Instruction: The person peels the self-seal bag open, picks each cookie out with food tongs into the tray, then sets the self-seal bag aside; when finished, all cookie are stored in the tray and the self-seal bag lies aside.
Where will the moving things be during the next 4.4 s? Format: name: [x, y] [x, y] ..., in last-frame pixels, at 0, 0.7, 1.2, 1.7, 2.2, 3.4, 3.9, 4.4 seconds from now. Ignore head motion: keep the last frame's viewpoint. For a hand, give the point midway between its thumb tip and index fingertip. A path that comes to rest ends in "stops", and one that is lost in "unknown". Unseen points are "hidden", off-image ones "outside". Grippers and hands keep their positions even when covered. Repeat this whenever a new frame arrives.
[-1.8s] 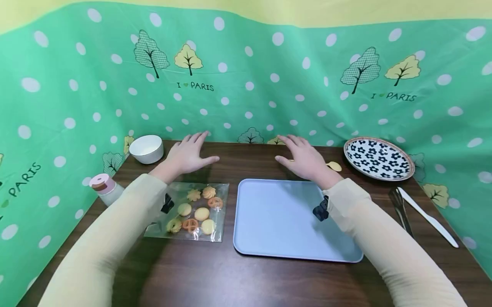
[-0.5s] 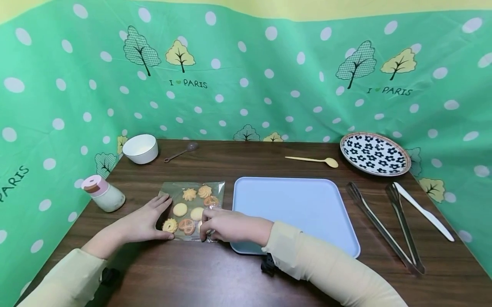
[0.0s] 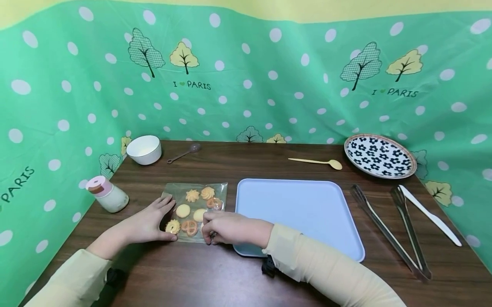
right hand: [218, 245] [226, 240] [230, 232] [225, 219] [236, 220] [235, 200] [242, 201] [240, 218]

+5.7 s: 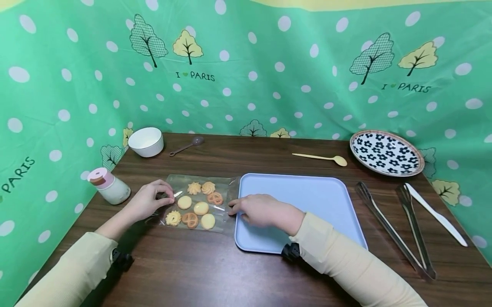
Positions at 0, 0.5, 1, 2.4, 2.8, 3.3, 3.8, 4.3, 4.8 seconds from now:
metal food tongs: [404, 232] [404, 232] [404, 232] [393, 210] [328, 200] [264, 210] [247, 203] [242, 202] [254, 200]
brown pretzel cookie: [215, 198] [215, 198] [215, 198] [215, 198] [215, 198] [215, 198] [215, 198] [216, 199] [226, 196]
right hand: [243, 215] [245, 214] [311, 205] [409, 218] [348, 212] [282, 215] [262, 208] [259, 207] [271, 205]

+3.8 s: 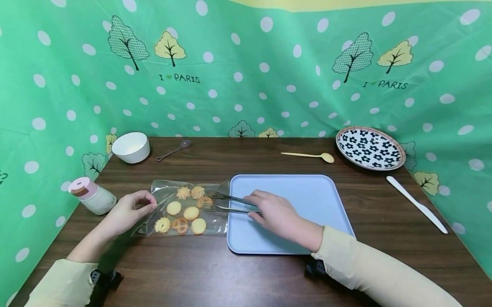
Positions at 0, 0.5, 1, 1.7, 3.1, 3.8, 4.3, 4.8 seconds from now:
metal food tongs: [237, 205] [231, 204] [243, 201] [280, 197] [219, 207] [223, 206] [229, 202] [262, 197]
brown pretzel cookie: [204, 202] [205, 202] [216, 199] [253, 188] stops
round pale cookie: [191, 213] [191, 213] [191, 213] [191, 213] [191, 213] [196, 207] [203, 204] [231, 195]
right hand: [253, 208] [249, 208] [261, 205] [298, 203] [240, 208] [241, 208] [249, 205] [280, 202]

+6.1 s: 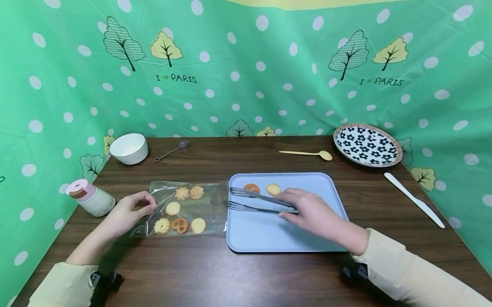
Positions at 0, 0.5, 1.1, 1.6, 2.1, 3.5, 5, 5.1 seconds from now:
metal food tongs: [263, 203] [232, 203] [223, 199] [220, 200] [222, 200] [322, 195] [244, 207] [240, 210]
golden swirl cookie: [196, 193] [196, 193] [196, 193] [194, 197] [194, 200] [292, 185] stops
right hand: [284, 208] [251, 206] [241, 202] [236, 202] [239, 203] [343, 204] [264, 210] [260, 212]

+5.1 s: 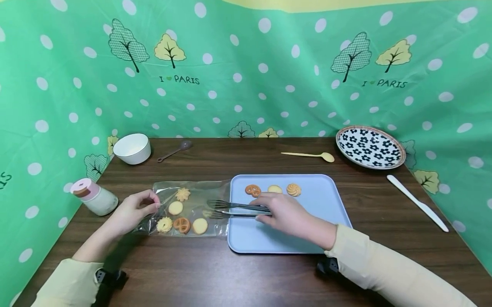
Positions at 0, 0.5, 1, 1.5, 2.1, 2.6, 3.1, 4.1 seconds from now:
metal food tongs: [241, 211] [231, 216] [230, 216] [232, 213] [265, 206] [286, 213] [271, 210] [211, 206]
round pale cookie: [200, 226] [200, 226] [200, 218] [202, 217] [232, 205] [252, 210] stops
right hand: [261, 213] [252, 217] [250, 216] [251, 214] [285, 211] [306, 219] [291, 215] [231, 208]

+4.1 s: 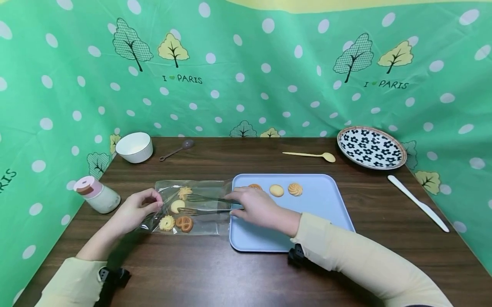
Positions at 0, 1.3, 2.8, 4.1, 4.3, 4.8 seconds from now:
metal food tongs: [214, 205] [238, 205] [289, 212] [213, 198] stops
round pale cookie: [178, 206] [207, 207] [277, 208] stops
right hand: [233, 206] [256, 207] [310, 217] [229, 200] stops

